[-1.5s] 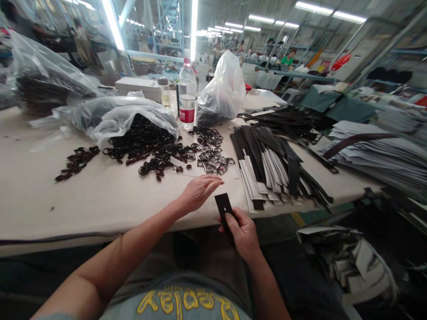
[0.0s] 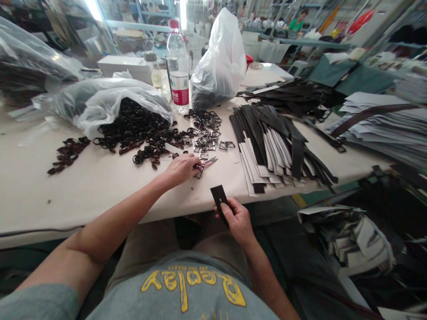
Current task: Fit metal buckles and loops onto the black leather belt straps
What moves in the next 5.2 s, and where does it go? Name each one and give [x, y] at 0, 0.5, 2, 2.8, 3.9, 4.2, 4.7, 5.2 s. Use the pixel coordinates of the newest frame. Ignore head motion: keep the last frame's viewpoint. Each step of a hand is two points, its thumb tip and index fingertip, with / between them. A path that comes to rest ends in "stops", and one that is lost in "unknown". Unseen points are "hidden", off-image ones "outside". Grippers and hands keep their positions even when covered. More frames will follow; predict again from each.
black leather belt strap: [220, 200] [221, 199] [200, 207] [195, 208] [191, 194] [190, 196] [193, 200] [206, 213]
metal belt buckle: hidden [183, 167] [187, 223] [188, 195] [197, 212] [197, 211] [198, 211] [202, 210]
left hand: [198, 170]/[200, 167] [182, 165]/[185, 161] [190, 204]/[196, 205] [185, 195]/[181, 200] [199, 205]/[195, 194] [196, 204]/[179, 173] [196, 204]/[187, 188] [197, 210]/[201, 208]
right hand: [221, 203]/[218, 208] [220, 201]/[217, 206] [199, 210]/[195, 212] [198, 214]/[196, 221] [200, 215]/[196, 219] [198, 215]/[196, 222] [197, 215]/[197, 223] [203, 211]/[207, 222]

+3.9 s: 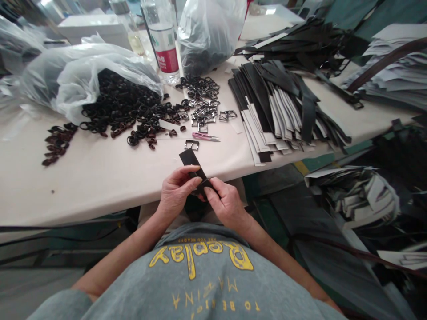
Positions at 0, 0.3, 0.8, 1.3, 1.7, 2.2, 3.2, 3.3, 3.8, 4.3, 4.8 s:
black leather belt strap: [194, 169] [193, 171] [197, 175] [212, 186] [206, 194] [203, 196] [217, 144] [218, 142] [225, 136] [242, 130] [256, 128]
metal belt buckle: [203, 186] [203, 185] [203, 185] [207, 184] [205, 188] [182, 187] [215, 182] [216, 180] [224, 169] [237, 167] hidden
left hand: [204, 179]/[198, 169] [200, 178]/[179, 149] [200, 179]/[189, 164] [202, 184]/[206, 182] [205, 208]/[209, 185] [182, 189]/[180, 187] [220, 185]/[216, 187] [221, 183]/[218, 186] [228, 178]/[223, 184] [189, 143]/[189, 145] [200, 138]/[199, 134]
right hand: [206, 189]/[203, 193] [203, 189]/[203, 195] [202, 189]/[204, 197] [209, 184]/[214, 194] [209, 195]/[208, 201] [220, 207]/[218, 201] [211, 182]/[206, 180] [214, 177]/[207, 177] [221, 165]/[213, 167] [236, 157]/[232, 159] [249, 153]/[242, 157]

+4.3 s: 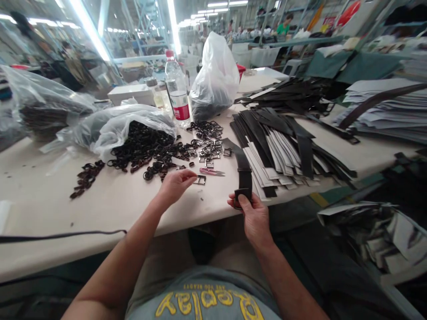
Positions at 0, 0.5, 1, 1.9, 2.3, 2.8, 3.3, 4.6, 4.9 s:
black leather belt strap: [244, 169] [256, 168] [283, 170] [246, 176] [234, 161] [229, 162] [226, 170] [217, 182] [222, 180]
metal belt buckle: [242, 204] hidden hidden hidden hidden hidden [227, 205] hidden [224, 219]
pink thread snips: [212, 172] [214, 171] [212, 153] [228, 133] stops
small black belt loop: hidden hidden hidden hidden hidden [165, 166] [191, 172] [215, 210] [220, 202]
left hand: [196, 179]/[196, 180] [207, 173]/[206, 169] [212, 155]/[209, 158] [184, 166]/[186, 165] [165, 179]/[165, 166] [168, 169]/[169, 166] [189, 178]/[188, 180] [216, 214]/[224, 209] [210, 197]/[208, 187]
right hand: [240, 194]/[237, 195] [251, 191]/[246, 193] [275, 197]/[268, 195] [244, 204]/[242, 205] [231, 183]/[232, 186] [226, 187]/[229, 189] [223, 194]/[223, 198] [213, 217]/[214, 212] [222, 204]/[219, 208]

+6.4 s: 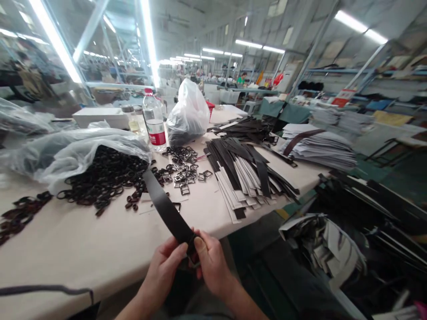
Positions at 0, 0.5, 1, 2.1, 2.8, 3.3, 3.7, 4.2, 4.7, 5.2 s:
black leather belt strap: [169, 213] [158, 208] [159, 212] [172, 210] [163, 214] [173, 214] [178, 210] [173, 213] stops
metal belt buckle: [193, 260] [186, 255] hidden [187, 252] [191, 256] [194, 260] [187, 253] [192, 257] stops
small black belt loop: [190, 241] [185, 236] hidden [185, 233] [184, 241] [187, 235] [186, 230] [188, 236] stops
left hand: [190, 245]/[197, 237] [184, 242]/[191, 234] [184, 240]/[188, 229] [178, 236]/[186, 240] [180, 243]/[184, 235] [178, 250]/[186, 241] [178, 236]/[181, 230] [182, 240]/[169, 235] [181, 242]/[177, 236] [181, 238]/[176, 242]
right hand: [194, 237]/[187, 243] [185, 240]/[184, 244] [183, 243]/[180, 240] [184, 238]/[185, 243] [182, 243]/[180, 242] [187, 244]/[183, 249] [183, 238]/[184, 244] [188, 243]/[186, 245] [191, 247]/[191, 249] [190, 242]/[189, 246]

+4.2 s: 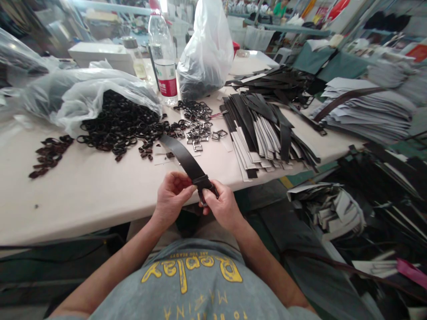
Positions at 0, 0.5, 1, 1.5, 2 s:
left hand: [197, 187]/[185, 182] [195, 189]/[191, 184] [195, 186]/[191, 188] [194, 180]/[192, 178] [196, 185]/[205, 180]

